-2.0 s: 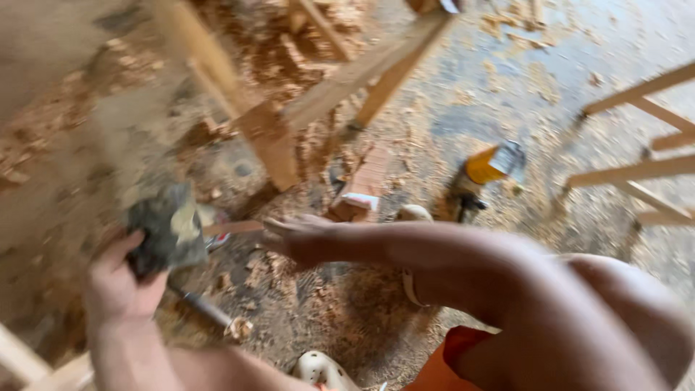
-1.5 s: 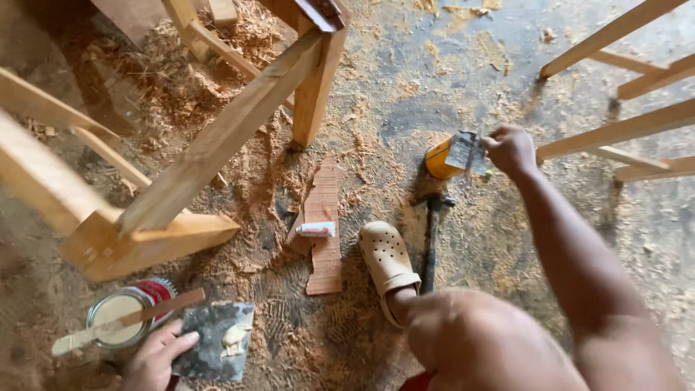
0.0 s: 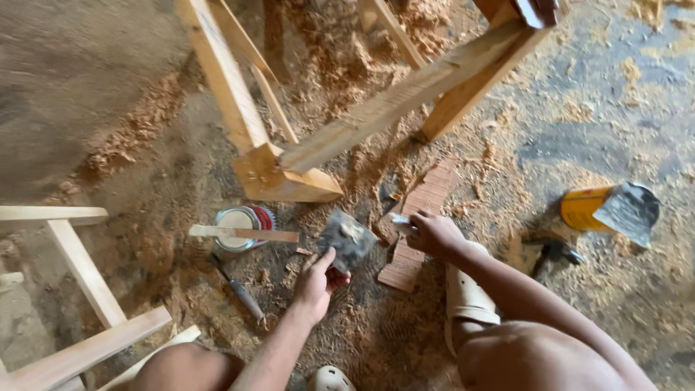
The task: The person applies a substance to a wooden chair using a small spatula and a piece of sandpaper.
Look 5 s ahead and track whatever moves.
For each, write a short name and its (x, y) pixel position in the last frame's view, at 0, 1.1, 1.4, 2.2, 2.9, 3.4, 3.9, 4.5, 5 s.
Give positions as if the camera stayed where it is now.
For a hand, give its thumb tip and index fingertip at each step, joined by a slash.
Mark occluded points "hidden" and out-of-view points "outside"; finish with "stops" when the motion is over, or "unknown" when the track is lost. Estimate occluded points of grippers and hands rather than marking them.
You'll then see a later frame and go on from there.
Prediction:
square metal putty plate: (347, 241) (392, 199) (399, 200) (412, 199) (432, 205) (450, 199) (392, 252) (369, 260) (340, 276)
small thin metal spatula: (402, 219) (460, 247) (464, 255) (462, 257) (490, 259) (612, 236) outside hidden hidden
small white hardener tube: (412, 229) (409, 245) (416, 253) (435, 251) (454, 251) (552, 235) (641, 227) (631, 230) (631, 230)
left hand: (335, 251)/(340, 256) (375, 215)/(387, 222) (386, 216)/(395, 219) (402, 217)/(406, 218) (419, 216)/(429, 223) (438, 209)/(448, 220) (373, 252)/(379, 272) (346, 277)/(355, 279) (319, 295)/(327, 290)
right hand: (410, 233)/(411, 218) (474, 266)/(461, 237) (485, 266)/(476, 249) (476, 266)/(467, 253) (491, 274)/(487, 255) (560, 236)/(558, 226) (663, 226)/(675, 224) (503, 273)/(475, 251) (409, 266)/(381, 254)

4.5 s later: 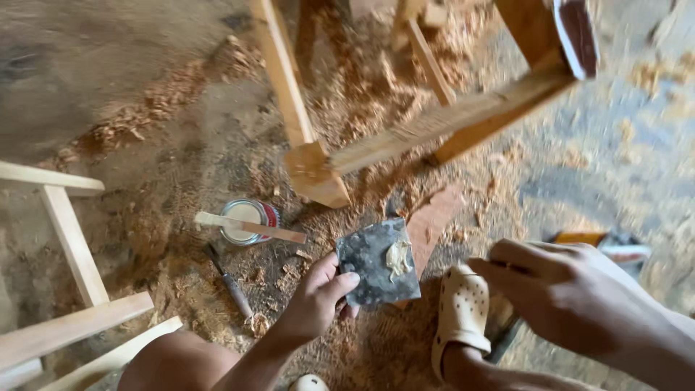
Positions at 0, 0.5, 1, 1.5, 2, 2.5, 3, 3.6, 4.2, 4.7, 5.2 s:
square metal putty plate: (378, 263) (350, 275) (346, 278) (357, 273) (363, 275) (362, 274) (366, 276) (362, 272) (357, 268) (362, 273) (367, 276)
small thin metal spatula: hidden hidden (382, 248) (399, 272) (403, 271) (404, 253) (393, 289) (407, 271) (406, 264) (411, 260) (407, 268)
left hand: (354, 277)/(362, 280) (327, 290)/(334, 287) (323, 296)/(331, 293) (333, 287)/(343, 283) (338, 289)/(346, 289) (339, 285)/(348, 285) (339, 285)/(346, 286) (338, 282)/(346, 280) (335, 283)/(340, 280) (337, 282)/(344, 278) (341, 286)/(351, 280)
right hand: (506, 292)/(482, 268) (422, 273)/(396, 258) (424, 281)/(396, 262) (417, 276)/(412, 266) (418, 280)/(414, 270) (428, 275)/(420, 263) (428, 285)/(415, 272) (432, 274)/(414, 262) (437, 271)/(431, 276) (431, 259)/(415, 265) (425, 264)/(416, 264)

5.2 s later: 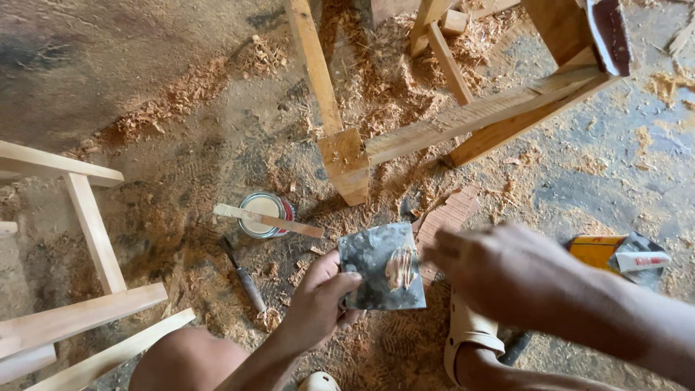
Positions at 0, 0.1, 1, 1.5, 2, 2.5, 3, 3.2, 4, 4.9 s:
small thin metal spatula: (424, 258) (423, 260) (415, 280) (427, 251) (427, 249) (418, 253) (431, 262) (427, 255) (424, 292) (426, 272)
right hand: (443, 254)/(432, 255) (446, 252)/(430, 257) (449, 263)/(435, 259) (458, 252)/(439, 250) (448, 262)/(434, 258) (444, 270)/(432, 261) (458, 272)/(436, 264) (452, 277)/(438, 266) (468, 282)/(448, 272) (457, 263)/(447, 253)

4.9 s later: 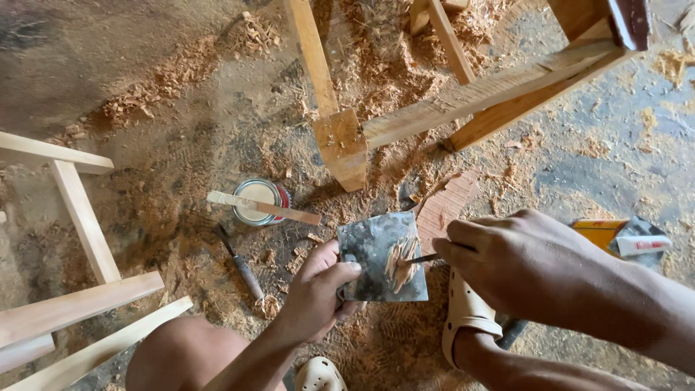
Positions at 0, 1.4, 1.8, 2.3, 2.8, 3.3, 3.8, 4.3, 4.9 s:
square metal putty plate: (382, 257) (381, 257) (379, 258) (378, 266) (378, 267) (371, 248) (367, 237) (345, 225) (291, 225)
small thin metal spatula: (425, 258) (416, 273) (429, 232) (432, 241) (441, 242) (423, 256) (413, 277) (417, 174) (408, 155)
left hand: (356, 268)/(368, 257) (353, 266)/(367, 254) (350, 264)/(363, 250) (346, 264)/(362, 258) (343, 269)/(361, 261) (346, 261)/(356, 252) (343, 253)/(348, 251) (321, 229)/(327, 222) (262, 240)/(288, 209)
right hand: (457, 249)/(446, 239) (456, 264)/(435, 251) (461, 245)/(437, 233) (489, 252)/(443, 231) (479, 241)/(465, 243) (464, 267)/(441, 253) (451, 282)/(427, 269) (433, 195)/(421, 194) (406, 171)/(411, 155)

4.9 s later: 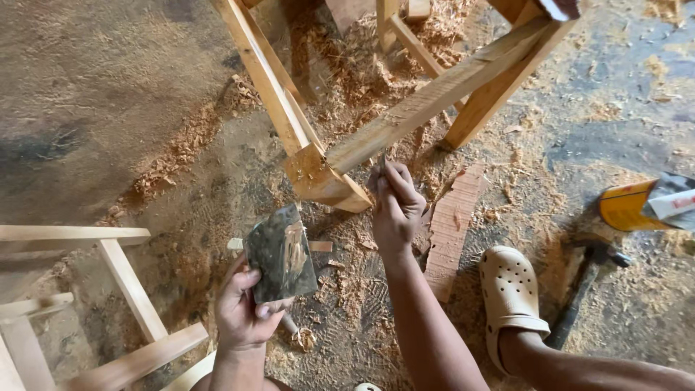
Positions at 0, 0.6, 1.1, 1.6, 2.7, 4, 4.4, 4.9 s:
square metal putty plate: (280, 255) (278, 254) (277, 253) (274, 253) (314, 295) (327, 259) (336, 255) (330, 253)
small thin metal spatula: (382, 165) (368, 170) (369, 172) (357, 176) (506, 98) (495, 137) (385, 240) (375, 260)
left hand: (254, 275)/(274, 241) (250, 274)/(272, 242) (250, 274)/(270, 241) (247, 273)/(269, 245) (283, 298)/(309, 268) (303, 276)/(314, 255) (315, 269)/(326, 260) (307, 270)/(317, 256)
right hand: (384, 181)/(384, 165) (373, 186)/(375, 172) (374, 183)/(366, 183) (372, 184)/(363, 179) (514, 117)/(506, 104) (497, 157)/(491, 158) (413, 243)/(394, 233) (405, 256)/(385, 249)

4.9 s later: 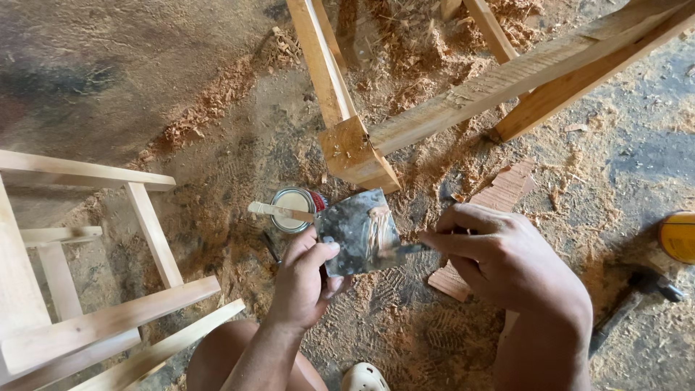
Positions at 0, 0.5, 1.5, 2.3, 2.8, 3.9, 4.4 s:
square metal putty plate: (359, 234) (360, 242) (351, 248) (351, 248) (349, 248) (353, 254) (363, 253)
small thin metal spatula: (408, 250) (504, 204) (627, 82) (609, 84) (619, 83) (608, 89) (612, 115)
left hand: (333, 247)/(345, 234) (336, 253)/(348, 239) (324, 256)/(337, 238) (323, 256)/(337, 238) (321, 257)/(336, 241) (326, 261)/(340, 245) (334, 259)/(349, 243)
right hand: (442, 251)/(421, 240) (510, 212)/(499, 198) (637, 106)/(631, 89) (623, 105)/(616, 95) (621, 108)/(630, 84) (618, 110)/(619, 90) (623, 147)/(628, 132)

